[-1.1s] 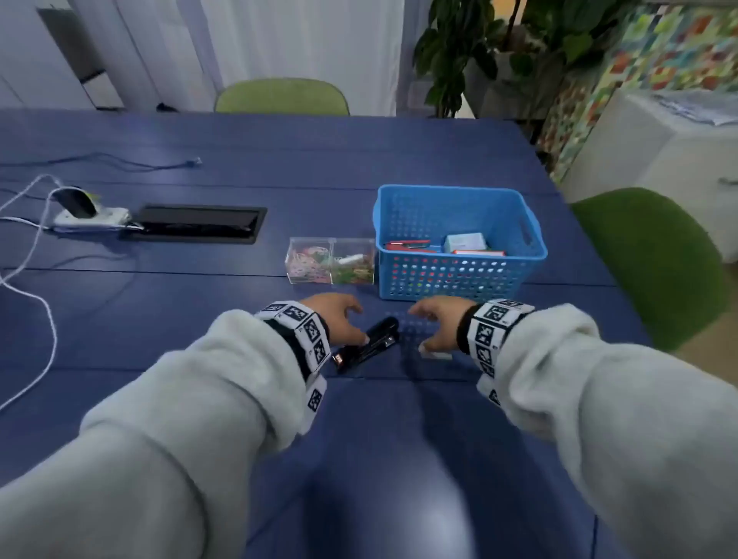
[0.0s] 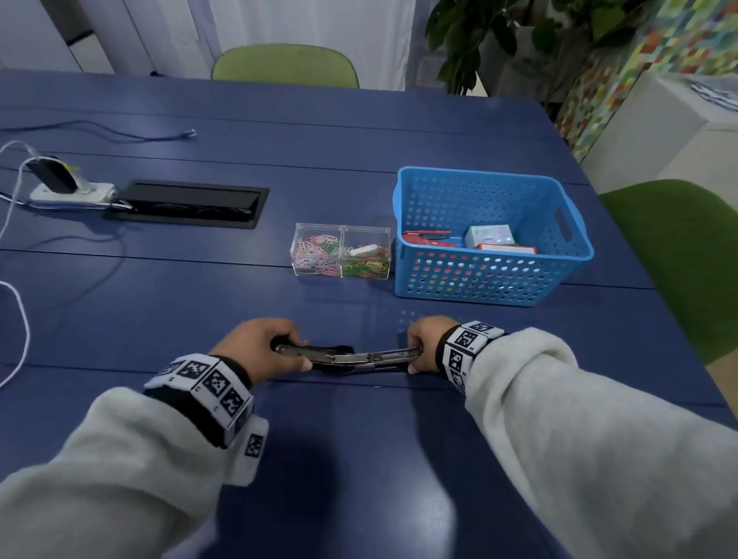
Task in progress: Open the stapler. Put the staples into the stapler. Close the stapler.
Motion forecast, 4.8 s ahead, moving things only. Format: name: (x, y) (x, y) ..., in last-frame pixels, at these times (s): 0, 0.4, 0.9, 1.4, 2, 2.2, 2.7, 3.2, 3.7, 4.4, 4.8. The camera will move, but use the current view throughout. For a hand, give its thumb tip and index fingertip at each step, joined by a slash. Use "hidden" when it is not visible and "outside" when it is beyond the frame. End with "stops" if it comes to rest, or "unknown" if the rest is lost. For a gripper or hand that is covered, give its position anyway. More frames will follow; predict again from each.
black stapler: (352, 358) (369, 361) (384, 362) (380, 362) (372, 363) (372, 361) (367, 357) (368, 341) (402, 320) (406, 333) (407, 320)
silver strip of staples: hidden hidden (454, 362) (413, 340) (402, 356) (402, 356) (396, 357) hidden hidden hidden hidden
left hand: (311, 365)/(304, 352) (332, 377)/(367, 339) (337, 363)/(380, 347) (336, 361)/(380, 348) (336, 362)/(378, 348) (336, 362)/(377, 347) (335, 365)/(362, 329) (319, 346)/(320, 329) (393, 335)/(398, 312) (387, 355)/(391, 325) (391, 339)/(395, 314)
right hand: (408, 370)/(413, 352) (409, 369)/(411, 350) (458, 371)/(460, 354) (421, 348)/(417, 342) (403, 355)/(398, 350) (401, 357)/(398, 351) (398, 362)/(400, 357) (413, 344)/(417, 341) (399, 334)/(410, 320) (429, 318)/(424, 320) (420, 341)/(413, 320)

